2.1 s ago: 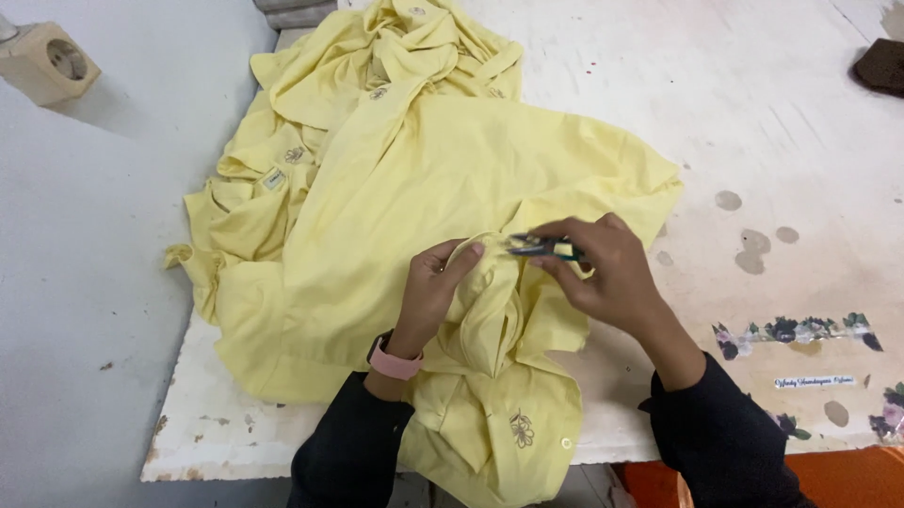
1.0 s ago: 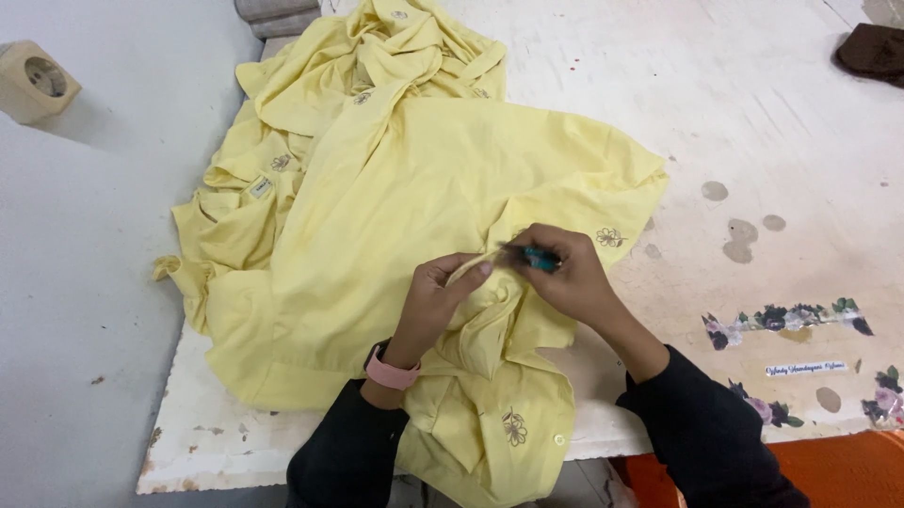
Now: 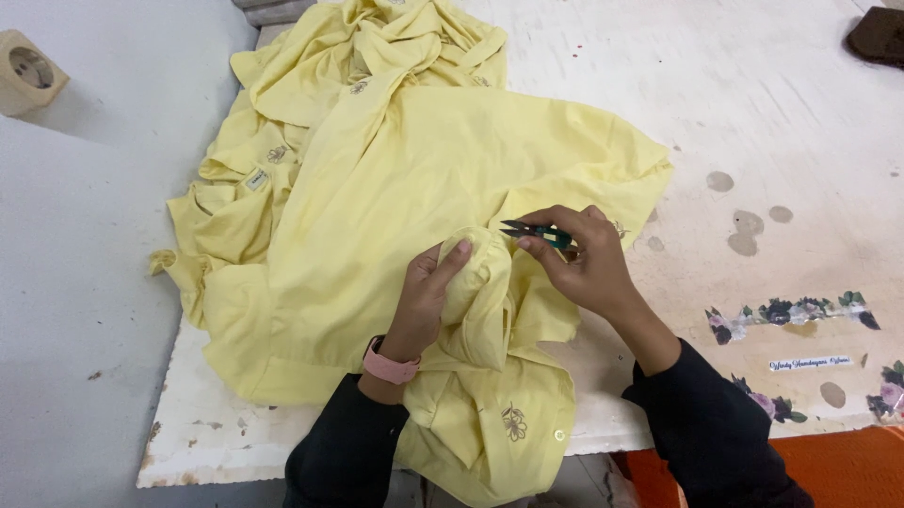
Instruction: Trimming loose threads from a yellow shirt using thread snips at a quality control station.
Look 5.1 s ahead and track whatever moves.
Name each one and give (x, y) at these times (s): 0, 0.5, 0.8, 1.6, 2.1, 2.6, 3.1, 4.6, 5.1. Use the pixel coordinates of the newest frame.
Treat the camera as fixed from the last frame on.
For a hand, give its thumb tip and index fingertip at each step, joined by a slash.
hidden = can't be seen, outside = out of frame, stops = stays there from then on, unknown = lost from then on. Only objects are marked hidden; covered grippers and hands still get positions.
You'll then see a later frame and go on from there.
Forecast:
teal and black thread snips: (538, 233) (537, 245) (537, 243) (537, 246) (532, 246) (541, 245) (582, 226) (542, 270) (535, 262)
left hand: (469, 239)/(478, 252) (476, 238)/(483, 256) (481, 244)/(481, 266) (477, 259)/(478, 256) (477, 264)/(486, 257) (493, 268)/(491, 262) (490, 286)/(476, 285) (426, 244)/(415, 207) (457, 282)/(447, 245)
right hand: (519, 236)/(516, 225) (516, 242)/(512, 234) (516, 243)/(514, 238) (520, 251)/(521, 243) (515, 253)/(517, 237) (503, 262)/(505, 227) (539, 228)/(539, 230) (545, 241)/(538, 240) (501, 263)/(499, 259)

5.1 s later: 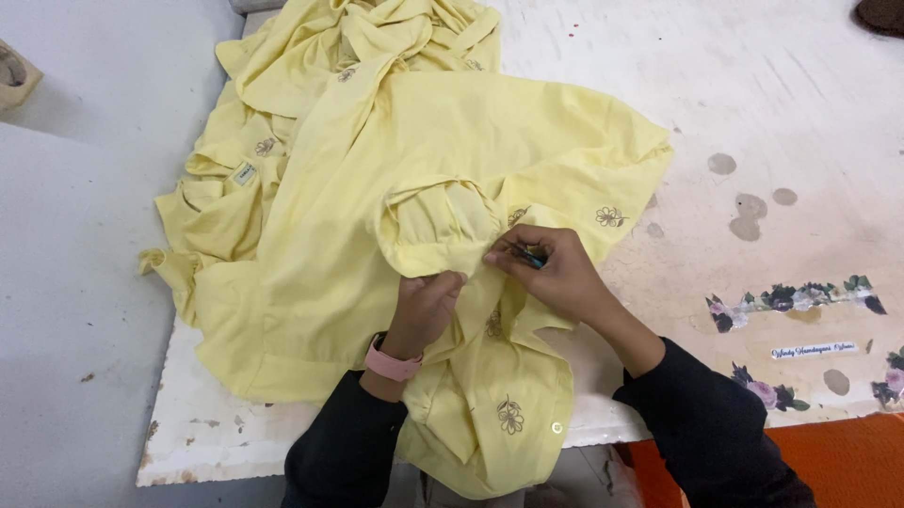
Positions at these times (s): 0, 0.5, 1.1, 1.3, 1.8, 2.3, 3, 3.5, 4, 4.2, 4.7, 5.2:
teal and black thread snips: (527, 254) (572, 230) (584, 228) (531, 287) (559, 240) (555, 232) (530, 276) (505, 241) (515, 234) (518, 239) (547, 221) (554, 235)
left hand: (452, 273)/(441, 236) (447, 279)/(436, 227) (440, 278)/(430, 223) (449, 286)/(441, 240) (452, 285)/(444, 232) (475, 258)/(447, 211) (485, 261)/(462, 224) (477, 256)/(454, 213) (477, 255)/(454, 212) (455, 240)/(448, 217) (390, 213)/(417, 199) (470, 255)/(450, 212)
right hand: (492, 255)/(490, 251) (519, 222)/(520, 225) (528, 221)/(527, 222) (487, 263)/(480, 263) (517, 235)/(507, 231) (502, 230)/(516, 202) (490, 283)/(490, 281) (498, 247)/(495, 227) (488, 255)/(499, 217) (481, 257)/(499, 220) (515, 228)/(527, 200) (519, 215)/(521, 201)

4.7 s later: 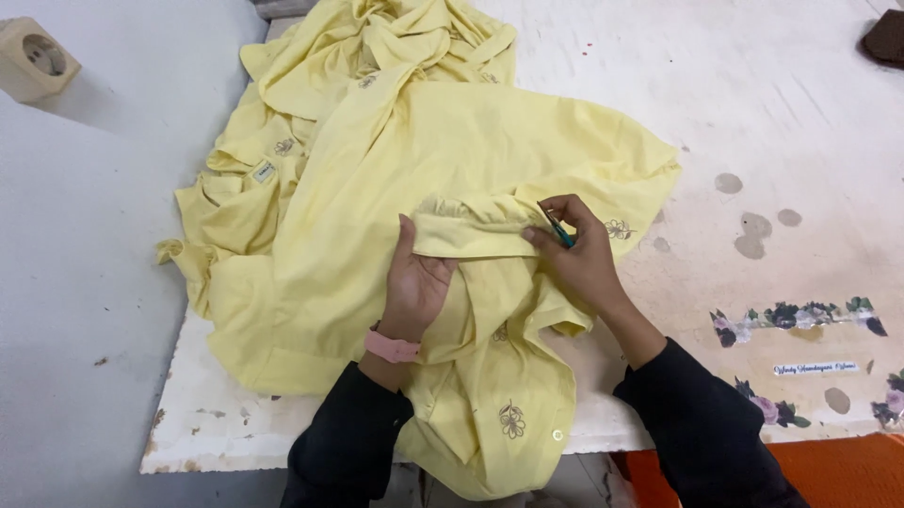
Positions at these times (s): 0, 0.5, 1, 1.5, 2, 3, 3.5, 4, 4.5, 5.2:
teal and black thread snips: (558, 229) (565, 241) (509, 298) (514, 281) (542, 247) (512, 248) (513, 251) (528, 262) (568, 231) (544, 244)
left hand: (406, 214)/(432, 202) (482, 257)/(464, 215) (499, 288)/(509, 269) (492, 261)/(494, 255) (468, 246)/(467, 255) (494, 255)/(486, 252) (475, 253)/(474, 269) (488, 278)/(496, 284) (463, 247)/(451, 231) (471, 247)/(486, 224)
right hand: (526, 234)/(539, 208) (532, 221)/(535, 206) (490, 273)/(488, 263) (500, 276)/(497, 248) (509, 252)/(520, 231) (511, 246)/(507, 235) (503, 256)/(502, 238) (497, 268)/(494, 240) (523, 231)/(545, 204) (517, 235)/(515, 233)

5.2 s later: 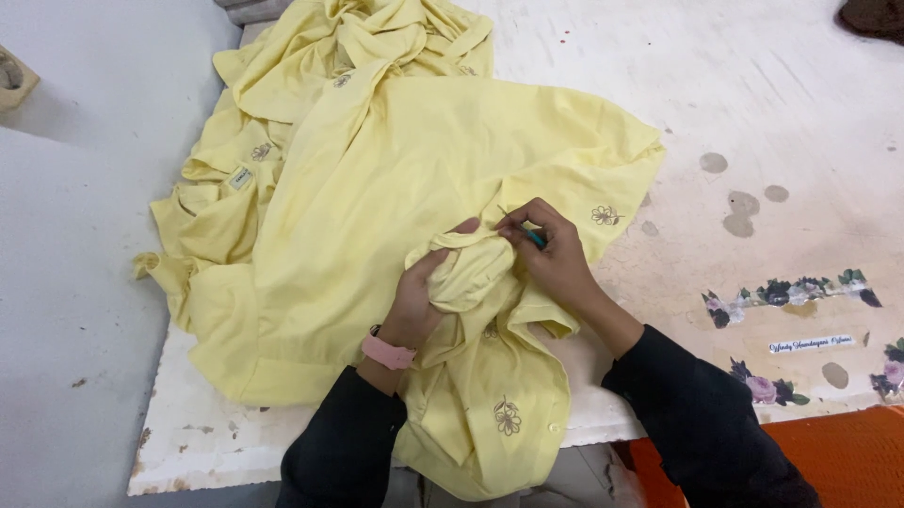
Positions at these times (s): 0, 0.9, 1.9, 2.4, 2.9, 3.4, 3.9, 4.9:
teal and black thread snips: (528, 234) (517, 246) (508, 274) (514, 244) (493, 252) (490, 247) (488, 255) (491, 247)
left hand: (453, 243)/(469, 218) (460, 277)/(465, 276) (475, 263)/(453, 281) (481, 256)/(462, 238) (480, 255)/(463, 235) (471, 242)/(459, 226) stops
right hand: (500, 228)/(498, 225) (489, 268)/(497, 237) (492, 270)/(493, 254) (498, 250)/(503, 230) (491, 250)/(496, 243) stops

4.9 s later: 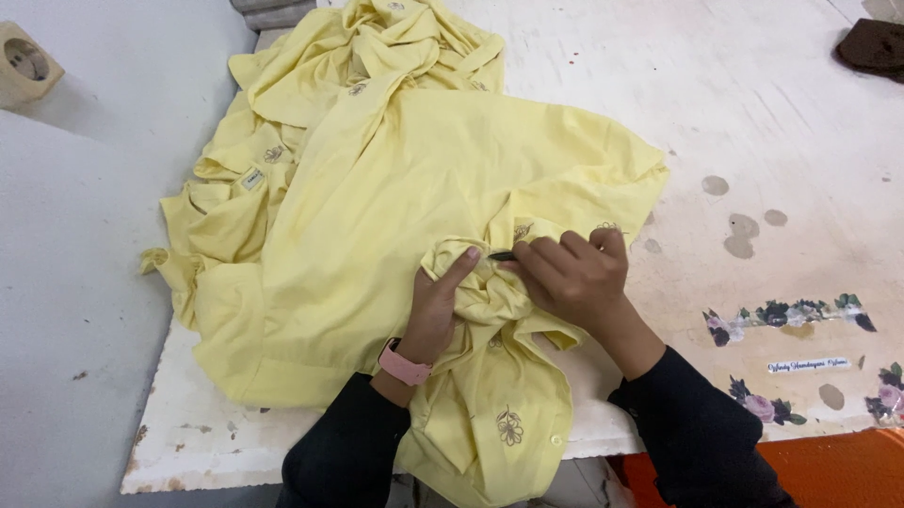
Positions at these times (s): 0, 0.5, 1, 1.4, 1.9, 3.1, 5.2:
teal and black thread snips: (506, 255) (607, 217) (560, 233) (534, 238) (530, 265) (499, 316) (777, 255)
yellow embroidered shirt: (445, 261) (446, 260) (446, 257) (448, 255) (450, 258) (449, 259) (467, 312)
left hand: (490, 247)/(477, 234) (405, 231)/(424, 211) (458, 254)/(433, 213) (457, 260)/(433, 204) (451, 261)/(460, 238) (475, 260)/(488, 271) (452, 459)/(482, 429)
right hand: (510, 260)/(516, 249) (576, 204)/(560, 228) (516, 236)/(530, 235) (497, 242)/(528, 224) (502, 255)/(513, 244) (493, 285)/(494, 282) (733, 259)/(715, 250)

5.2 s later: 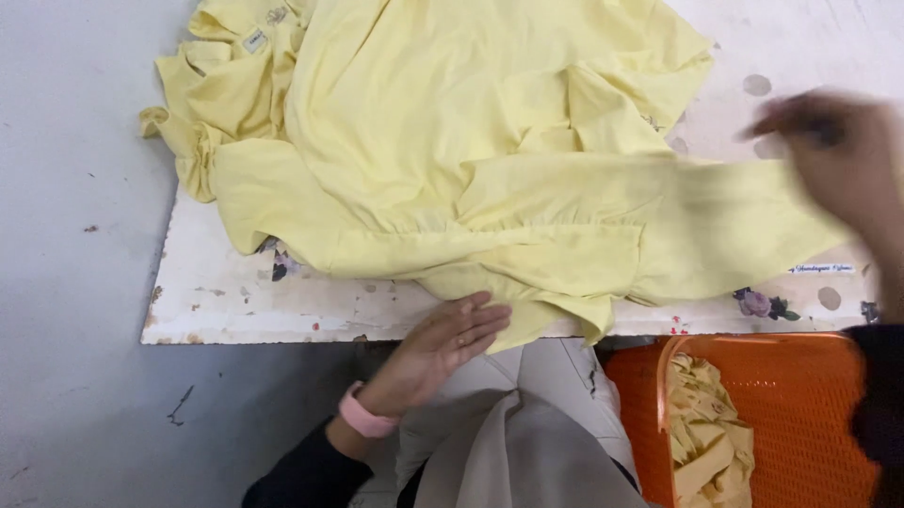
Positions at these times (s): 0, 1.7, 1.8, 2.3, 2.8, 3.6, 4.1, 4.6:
teal and black thread snips: (819, 131) outside (695, 101) (580, 137) (518, 126) (518, 125) (516, 127) (541, 130)
yellow embroidered shirt: (487, 176) outside outside (531, 37) (520, 46) stops
left hand: (464, 310)/(492, 294) outside outside (475, 89)/(470, 88) (461, 119)/(470, 116) (472, 127)/(480, 115) (476, 130)/(480, 114) (442, 110)/(443, 97)
right hand: (770, 139)/(753, 127) outside (743, 67)/(699, 55) (563, 172)/(571, 121) (505, 137)/(511, 111) (507, 136)/(511, 113) (507, 131)/(509, 116) (521, 131)/(520, 108)

